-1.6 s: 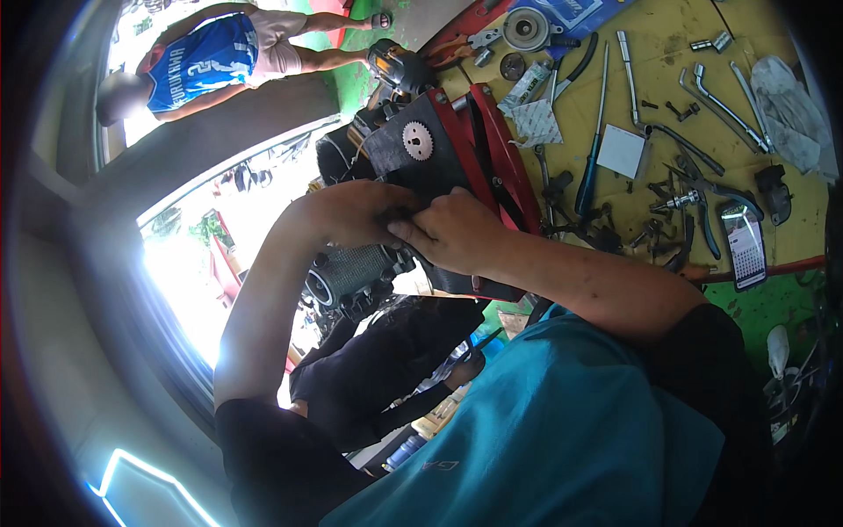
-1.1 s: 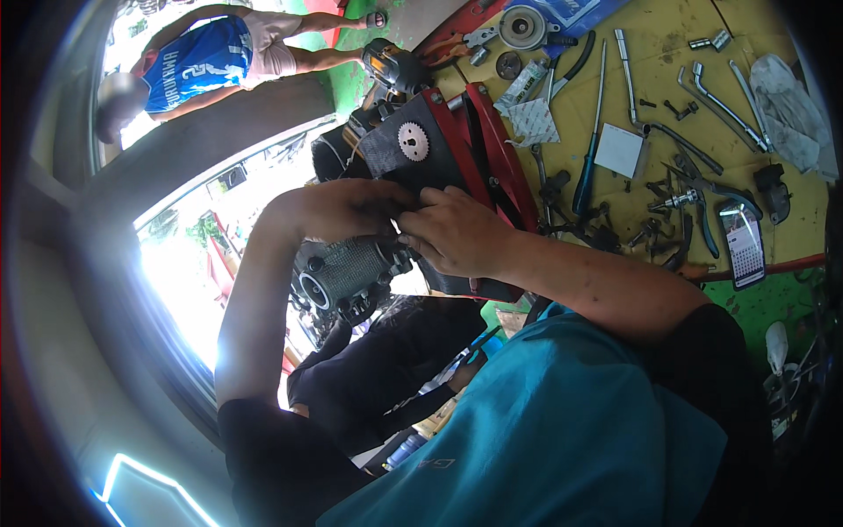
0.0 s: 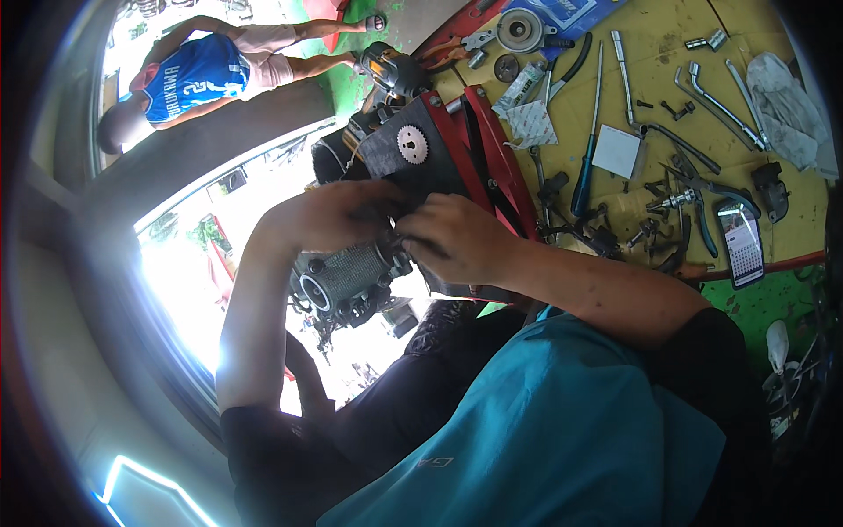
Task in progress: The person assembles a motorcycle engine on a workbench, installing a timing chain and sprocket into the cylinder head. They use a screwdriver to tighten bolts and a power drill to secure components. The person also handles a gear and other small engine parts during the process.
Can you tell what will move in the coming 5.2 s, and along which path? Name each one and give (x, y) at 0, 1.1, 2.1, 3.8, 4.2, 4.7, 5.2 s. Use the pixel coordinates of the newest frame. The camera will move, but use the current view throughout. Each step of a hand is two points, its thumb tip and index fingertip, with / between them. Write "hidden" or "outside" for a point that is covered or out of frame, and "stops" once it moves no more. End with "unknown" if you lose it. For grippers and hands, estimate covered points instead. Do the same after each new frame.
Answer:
left hand: (382, 232)/(401, 200) (319, 228)/(319, 188) (316, 223)/(307, 178) (301, 173)/(310, 146) (318, 89)/(317, 53) unknown
right hand: (408, 244)/(411, 236) (388, 246)/(391, 251) (389, 244)/(393, 249) (743, 338)/(759, 318) (789, 392)/(801, 385) unknown

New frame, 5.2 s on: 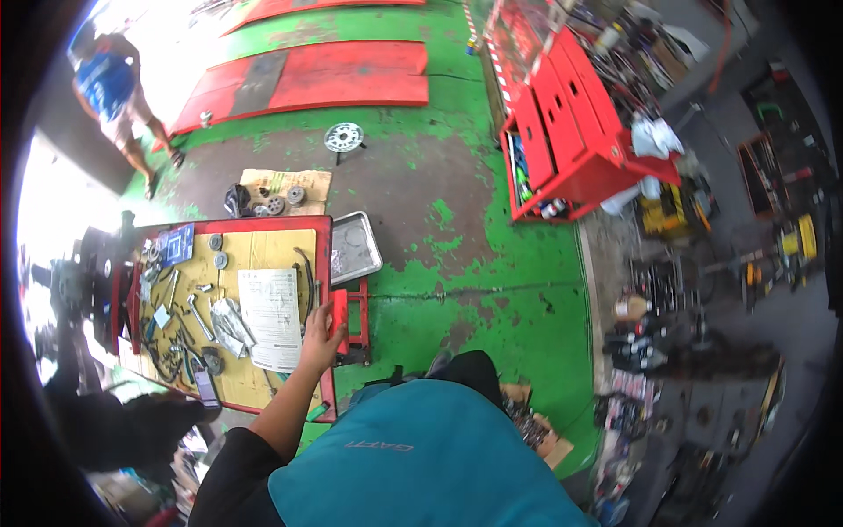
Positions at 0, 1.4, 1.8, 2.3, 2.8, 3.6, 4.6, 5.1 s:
engine flywheel with black fan: hidden hidden hidden hidden (51, 289) (51, 289) (75, 328) (74, 328)
left hand: (343, 326)/(330, 301) (219, 154)/(198, 158) (207, 155)/(189, 166) (162, 205)/(151, 219) (94, 277)/(93, 286) (86, 268)/(92, 285) (79, 266)/(86, 284) (84, 274)/(90, 285)
right hand: (513, 437)/(517, 434) (363, 101)/(359, 100) (248, 76)/(245, 78) (157, 142)/(149, 149) (121, 185)/(115, 195) (62, 238)/(60, 252) (70, 335)/(81, 338) (73, 334)/(86, 338)

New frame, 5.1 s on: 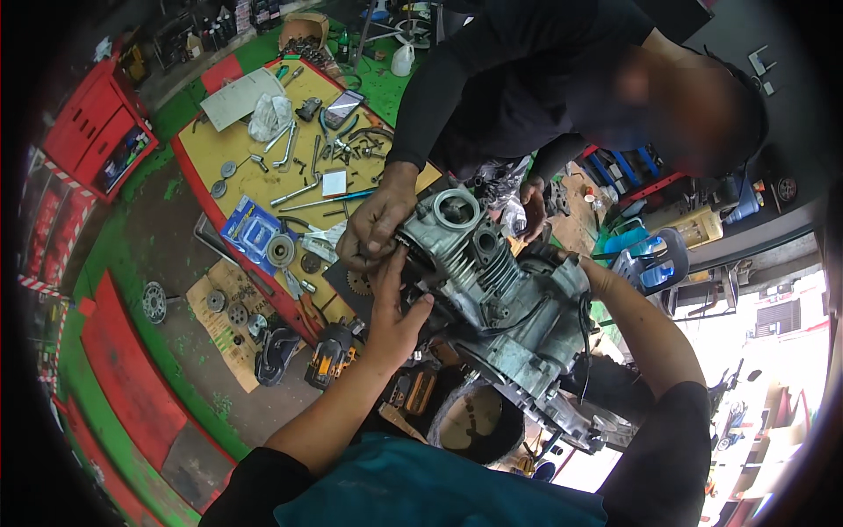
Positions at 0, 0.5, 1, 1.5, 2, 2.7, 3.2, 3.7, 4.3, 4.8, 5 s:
metal timing chain: (402, 241) (395, 257) (399, 258) (401, 257) (404, 254) (402, 255) (405, 253) (404, 258) (405, 257) (399, 252) (399, 253)
left hand: (428, 299)/(403, 248) (431, 315)/(404, 263) (433, 317)/(404, 264) (434, 316)/(406, 265) (432, 313)/(403, 260) (419, 310)/(393, 259) (420, 308)/(394, 258) (416, 314)/(392, 261) (418, 319)/(398, 259) (402, 306)/(390, 256) (399, 307)/(389, 257)
right hand: (556, 252)/(532, 254) (550, 257)/(527, 266) (541, 254)/(528, 270) (564, 255)/(535, 263) (558, 258)/(537, 273) (564, 265)/(533, 266) (549, 259)/(533, 275) (561, 258)/(533, 267) stops

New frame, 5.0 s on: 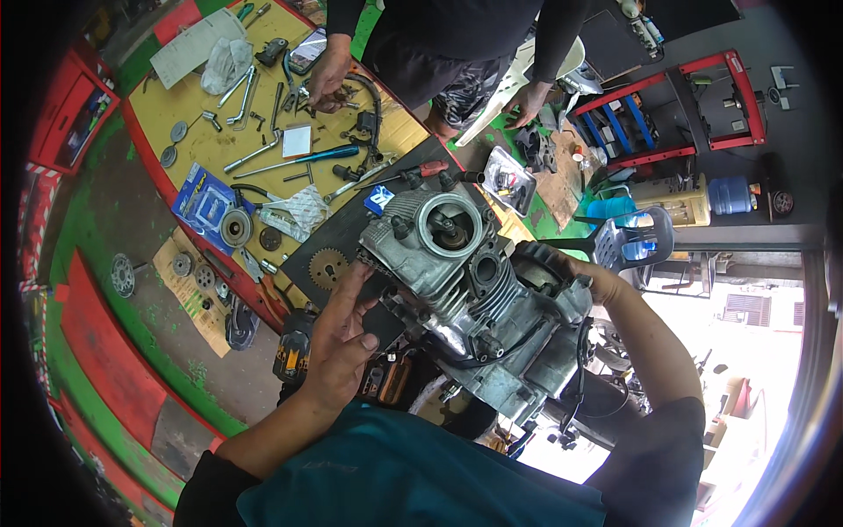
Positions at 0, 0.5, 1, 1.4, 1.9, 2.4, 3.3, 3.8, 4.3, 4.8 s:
metal timing chain: (370, 261) (376, 258) (376, 254) (384, 261) (392, 263) (388, 261) (380, 257) (380, 261) stops
engine flywheel with black fan: (539, 267) (540, 267) (546, 265) (551, 265) (551, 265) (549, 268) (557, 265) (566, 269) (569, 258) (566, 266)
left hand: (371, 341)/(358, 258) (375, 342)/(364, 255) (374, 330)/(368, 254) (380, 273)/(375, 257) (380, 257)/(372, 252) (365, 263)/(354, 244) (372, 263)/(364, 243) (371, 260)/(376, 220) stops
right hand: (565, 259)/(525, 253) (554, 254)/(521, 260) (536, 245)/(526, 259) (536, 244)/(524, 259) (536, 243)/(525, 259) (561, 256)/(529, 256) (525, 244)/(528, 263) (562, 244)/(540, 256) (543, 238)/(544, 247) (548, 250)/(538, 263)

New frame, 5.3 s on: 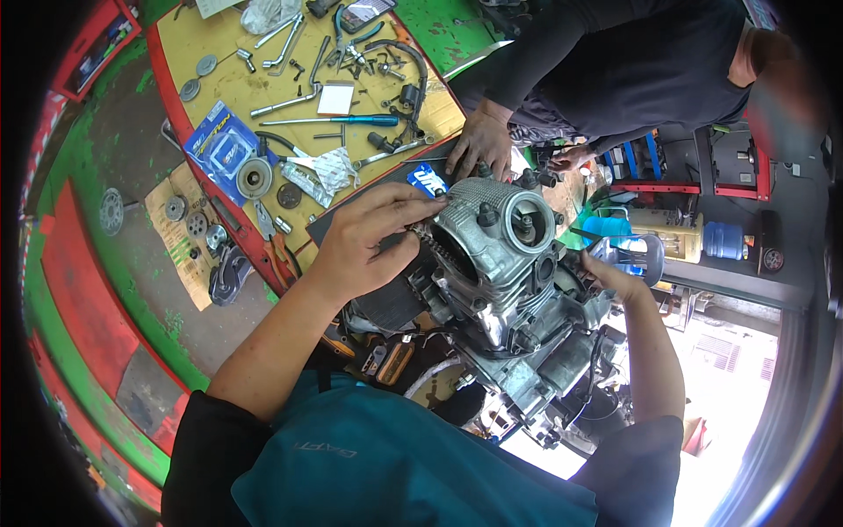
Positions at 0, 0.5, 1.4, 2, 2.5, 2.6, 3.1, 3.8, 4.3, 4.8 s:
metal timing chain: (427, 241) (415, 232) (393, 232) hidden hidden hidden hidden hidden hidden (389, 233)
left hand: (411, 236)/(439, 203) (400, 236)/(428, 201) (380, 234)/(405, 201) (360, 240)/(366, 209) (359, 252)/(354, 214) (360, 250)/(359, 215) (363, 254)/(360, 216) (340, 257)/(319, 235) (366, 249)/(343, 227) (382, 237)/(376, 218)
right hand: (576, 253)/(563, 253) (568, 261)/(545, 269) (574, 269)/(542, 260) (567, 285)/(545, 265) (565, 281)/(548, 267) (566, 279)/(549, 267) (563, 273)/(547, 273) (570, 273)/(552, 276) (641, 290)/(612, 295) (650, 439)/(617, 412)

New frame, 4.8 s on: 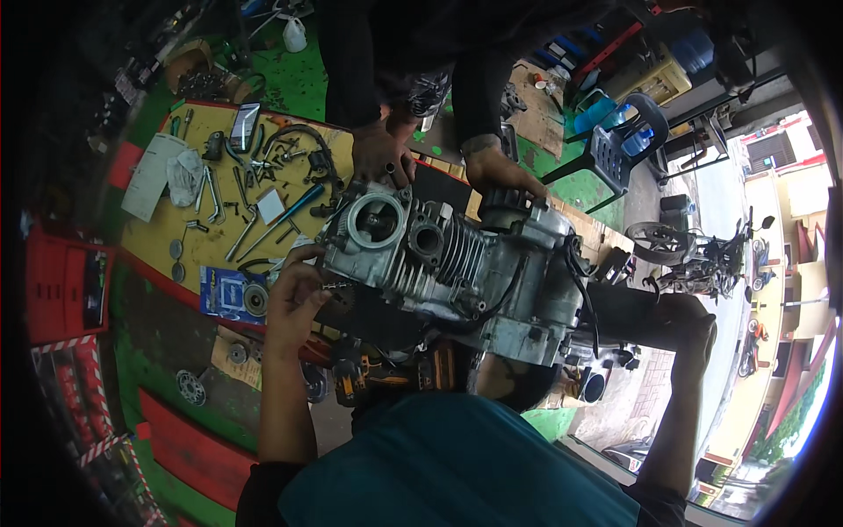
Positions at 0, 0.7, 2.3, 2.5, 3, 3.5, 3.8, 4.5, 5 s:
metal timing chain: (333, 286) (329, 269) (318, 259) (319, 257) (315, 262) (318, 260) (318, 261) (318, 259) (331, 271)
left hand: (329, 292)/(318, 282) (332, 271)/(319, 265) (327, 261)/(315, 255) (325, 264)/(313, 257) (323, 267)/(313, 258) (324, 266)/(315, 255) (323, 269)/(314, 255) (323, 264)/(313, 253) (329, 280)/(319, 268)
right hand: (715, 313)/(669, 298) (697, 396)/(658, 369) (661, 401)/(610, 380) (662, 399)/(609, 381) (661, 392)/(608, 375) (655, 387)/(602, 373) (655, 391)/(601, 375) (650, 392)/(598, 376) (641, 401)/(592, 386)

